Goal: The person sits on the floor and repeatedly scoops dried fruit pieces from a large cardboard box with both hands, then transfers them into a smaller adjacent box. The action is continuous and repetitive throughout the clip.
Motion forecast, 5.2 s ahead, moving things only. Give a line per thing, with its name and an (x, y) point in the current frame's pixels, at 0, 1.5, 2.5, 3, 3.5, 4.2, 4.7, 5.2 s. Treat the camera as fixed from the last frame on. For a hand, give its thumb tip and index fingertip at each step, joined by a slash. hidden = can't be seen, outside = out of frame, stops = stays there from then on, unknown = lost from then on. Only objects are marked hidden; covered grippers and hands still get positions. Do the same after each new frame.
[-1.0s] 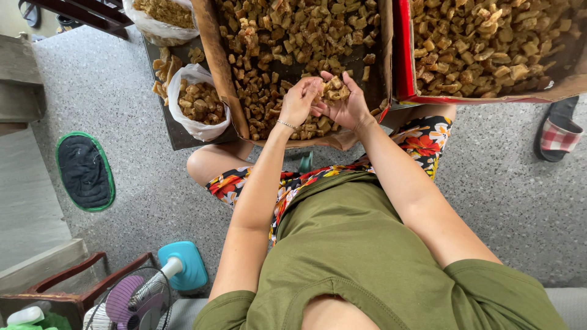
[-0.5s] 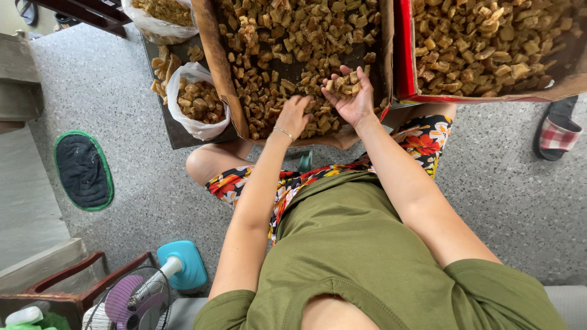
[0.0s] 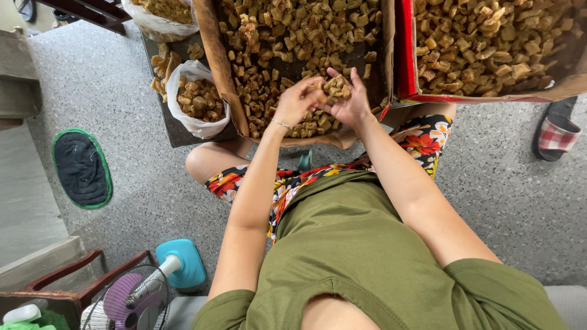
handful of dried fruit pieces: (336, 89) (345, 89) (345, 85) (340, 87) (339, 85) (343, 84) outside hidden
left hand: (319, 93)/(321, 79) (269, 98)/(264, 86) (290, 84)/(295, 77) (320, 96)/(332, 70) (313, 98)/(329, 65) (313, 127)/(307, 107) (312, 129)/(307, 109) (303, 122)/(308, 111)
right hand: (356, 69)/(330, 71) (355, 70)/(342, 68) (359, 66)/(341, 62) (355, 67)/(333, 64) (358, 67)/(335, 63) (353, 66)/(337, 69) outside outside

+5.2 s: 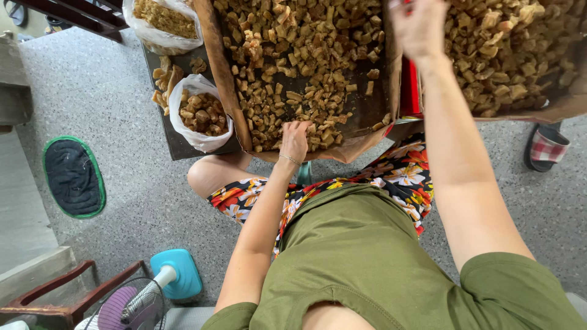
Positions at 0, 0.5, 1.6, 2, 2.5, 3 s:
handful of dried fruit pieces: hidden hidden (324, 112) (326, 113) (331, 105) (331, 103)
left hand: (304, 133)/(309, 122) (285, 103)/(258, 83) (318, 91)/(320, 84) (312, 90)/(316, 86) (326, 117)/(322, 107) (318, 114)/(316, 112)
right hand: (394, 1)/(394, 1) (305, 71)/(308, 31) (351, 88)/(316, 89) (350, 88)/(322, 89) (359, 85)/(326, 84) (361, 84)/(327, 83)

